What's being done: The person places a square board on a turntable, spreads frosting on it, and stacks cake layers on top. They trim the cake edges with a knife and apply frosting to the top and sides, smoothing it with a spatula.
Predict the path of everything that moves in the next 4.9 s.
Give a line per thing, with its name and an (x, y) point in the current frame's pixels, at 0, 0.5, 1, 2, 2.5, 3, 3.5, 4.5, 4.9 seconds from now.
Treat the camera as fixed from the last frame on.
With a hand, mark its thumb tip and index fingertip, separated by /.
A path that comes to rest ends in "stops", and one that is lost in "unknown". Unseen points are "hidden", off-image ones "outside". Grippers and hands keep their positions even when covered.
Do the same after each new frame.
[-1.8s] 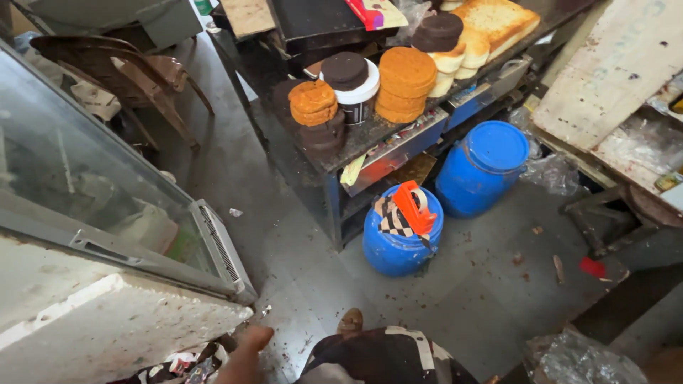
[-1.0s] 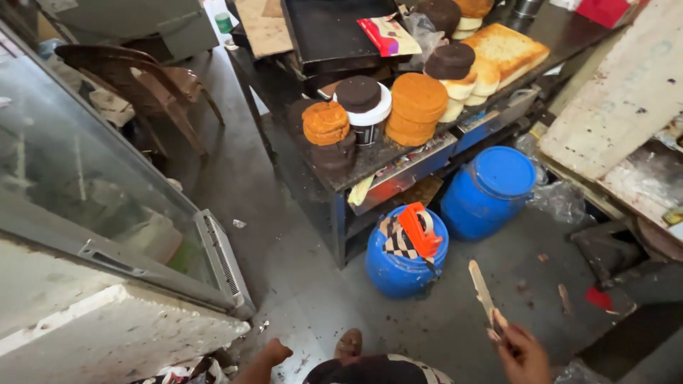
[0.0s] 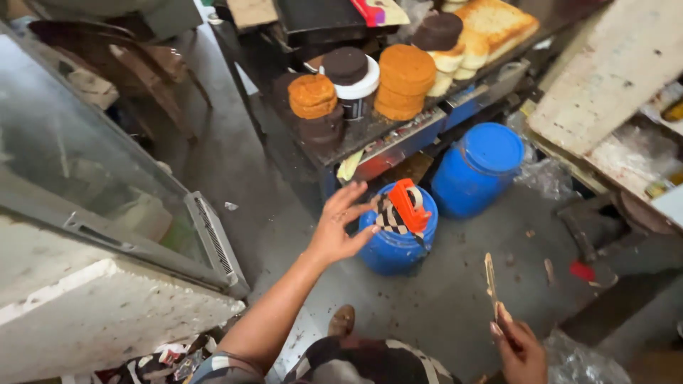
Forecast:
black-handled icing spatula: (495, 304) (498, 307) (505, 304) (495, 192) (499, 183) (501, 187) (621, 235) outside hidden
left hand: (373, 228)/(369, 206) (387, 239)/(387, 219) (407, 229)/(405, 211) (417, 182)/(420, 167) (435, 180)/(437, 168) (435, 183)/(438, 172) (531, 210)/(541, 212) outside outside
right hand: (494, 328)/(501, 307) (497, 334)/(505, 312) (503, 319)/(506, 300) (497, 213)/(500, 196) (503, 201)/(503, 184) (502, 205)/(504, 189) (606, 256)/(622, 252) outside unknown

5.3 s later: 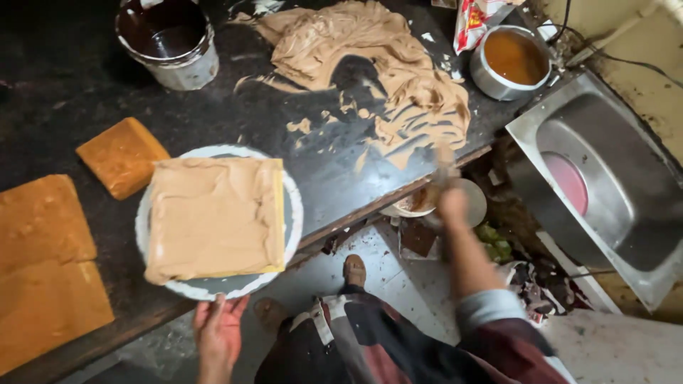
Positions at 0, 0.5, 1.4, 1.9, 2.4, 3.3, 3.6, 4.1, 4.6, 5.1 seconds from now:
black-handled icing spatula: (447, 176) hidden outside outside outside outside outside outside outside outside
square frosted cake on gold board: (216, 219) hidden hidden outside outside outside outside outside outside outside
round white-rimmed cake turntable: (219, 224) hidden hidden outside outside outside outside outside outside outside
left hand: (223, 291)/(220, 278) outside unknown

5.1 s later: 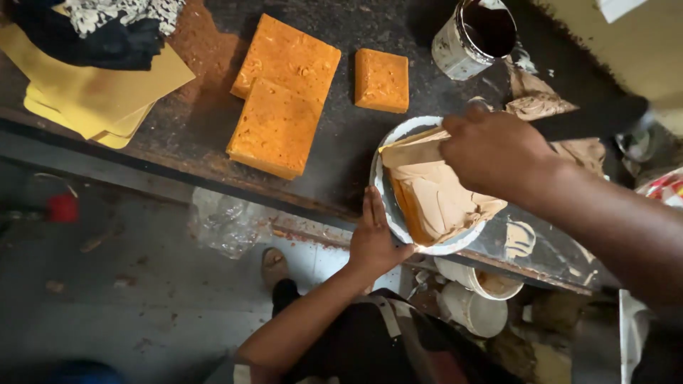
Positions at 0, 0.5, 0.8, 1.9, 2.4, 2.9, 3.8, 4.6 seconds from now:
black-handled icing spatula: (502, 137) (507, 173) (520, 158) (514, 187) (527, 219) (526, 133) (539, 219) (539, 215)
square frosted cake on gold board: (440, 187) (446, 180) (446, 190) (450, 179) (457, 183) (456, 191) (464, 185) (465, 171)
round white-rimmed cake turntable: (434, 187) (441, 188) (446, 193) (441, 187) (448, 189) (450, 189) (455, 193) (452, 184)
left hand: (414, 249)/(371, 187) (415, 249)/(382, 179) (415, 252)/(383, 179) (410, 246)/(383, 175) (409, 246)/(377, 169) (412, 246)/(382, 169) (415, 248)/(384, 166) (394, 225)/(401, 219)
right hand: (469, 162)/(462, 155) (478, 202)/(446, 194) (484, 194)/(464, 184) (486, 227)/(454, 217) (504, 265)/(475, 238) (475, 168)/(461, 159) (487, 243)/(450, 242) (506, 251)/(479, 229)

